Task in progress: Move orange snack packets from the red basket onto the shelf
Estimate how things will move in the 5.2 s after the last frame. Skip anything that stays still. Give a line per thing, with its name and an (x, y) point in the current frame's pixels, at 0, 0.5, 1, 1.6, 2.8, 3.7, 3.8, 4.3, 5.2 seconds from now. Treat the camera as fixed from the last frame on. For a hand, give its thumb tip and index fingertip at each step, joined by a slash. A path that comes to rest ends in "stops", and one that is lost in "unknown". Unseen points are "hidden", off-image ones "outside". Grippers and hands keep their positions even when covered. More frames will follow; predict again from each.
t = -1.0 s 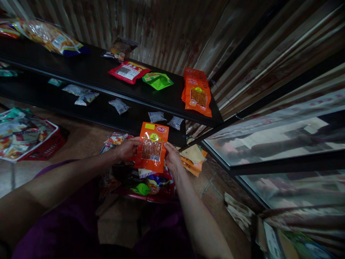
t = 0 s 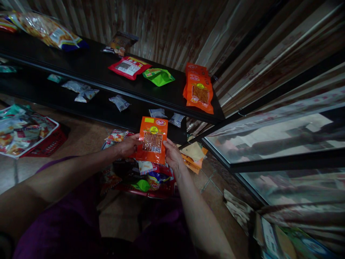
orange snack packet: (151, 142) (153, 136) (159, 140) (163, 140) (159, 138) (158, 136) (159, 136) (160, 137) (152, 133)
left hand: (145, 143)/(149, 134) (147, 140)/(150, 130) (150, 144)/(155, 135) (153, 153)/(157, 144) (150, 152)/(153, 144) (155, 160)/(161, 147) (157, 162)/(162, 147) (150, 154)/(154, 144) (144, 139)/(145, 137)
right hand: (162, 142)/(163, 138) (160, 144)/(161, 140) (166, 151)/(166, 145) (169, 149)/(170, 144) (163, 150)/(169, 135) (154, 143)/(156, 137) (155, 142)/(155, 140) (162, 140)/(161, 139) (156, 146)/(157, 138)

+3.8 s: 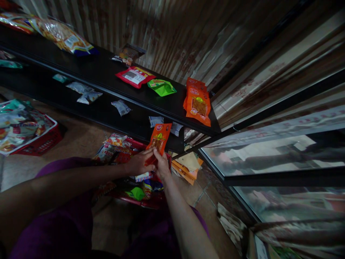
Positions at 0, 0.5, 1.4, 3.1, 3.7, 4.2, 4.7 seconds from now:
orange snack packet: (158, 143) (159, 144) (152, 140) (149, 146) (150, 150) (151, 151) (152, 153)
left hand: (154, 169)/(160, 154) (148, 160)/(153, 151) (143, 145)/(144, 143) unknown
right hand: (154, 149)/(154, 146) (160, 148)/(159, 147) (155, 153)/(156, 145) (161, 149)/(159, 149) (162, 148)/(162, 147) stops

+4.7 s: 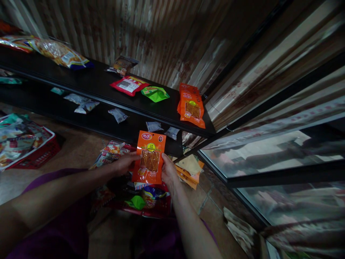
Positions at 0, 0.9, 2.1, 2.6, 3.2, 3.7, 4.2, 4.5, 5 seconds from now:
orange snack packet: (149, 158) (161, 157) (198, 108) (194, 111) stops
left hand: (145, 157)/(146, 156) (159, 162)/(156, 163) (193, 109)/(195, 109) (186, 111)/(184, 106) (191, 116)/(189, 109) (192, 117)/(189, 109) (192, 116)/(189, 107) (192, 116)/(188, 108) (190, 107)/(182, 101)
right hand: (161, 154)/(160, 154) (173, 161)/(167, 159) (210, 110)/(204, 113) (203, 114)/(203, 115) (204, 114)/(206, 112) unknown

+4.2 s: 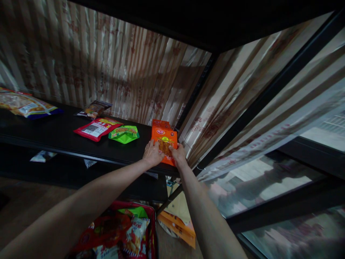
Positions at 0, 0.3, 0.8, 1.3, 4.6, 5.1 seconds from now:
orange snack packet: (103, 232) (103, 232) (103, 232) (103, 232) (103, 232) (94, 243)
left hand: (162, 154)/(159, 145) (162, 155)/(158, 145) (159, 145)/(153, 138) (158, 132)/(154, 128) (86, 252)/(87, 254) outside
right hand: (170, 146)/(174, 143) (171, 147)/(175, 143) (167, 145)/(167, 139) (166, 136)/(170, 132) (117, 241)/(114, 247) unknown

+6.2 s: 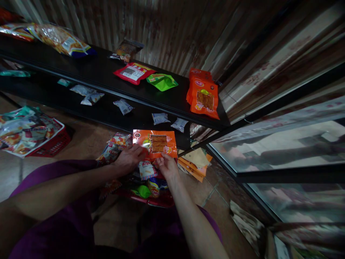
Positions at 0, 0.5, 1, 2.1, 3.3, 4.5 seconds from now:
orange snack packet: (155, 145) (154, 140) (148, 132) (145, 150) (149, 149) (149, 149)
left hand: (141, 157)/(144, 156) (144, 148)/(144, 144) (139, 137)/(140, 138) (136, 129)/(138, 130) (139, 131)/(140, 132) (144, 136)/(145, 139)
right hand: (159, 154)/(165, 153) (156, 153)/(162, 150) (162, 148)/(164, 147) (154, 155)/(153, 149) (158, 156)/(157, 151) (162, 147)/(163, 147)

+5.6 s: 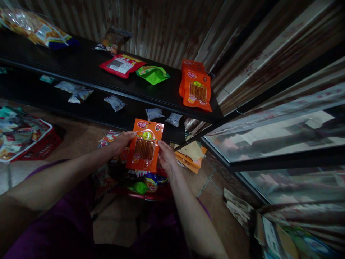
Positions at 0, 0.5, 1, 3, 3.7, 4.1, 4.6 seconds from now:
orange snack packet: (145, 146) (145, 142) (149, 140) (151, 135) (140, 132) stops
left hand: (138, 135)/(138, 137) (138, 132)/(138, 135) (140, 140)/(139, 138) (141, 151)/(142, 143) (140, 139)/(139, 136) stops

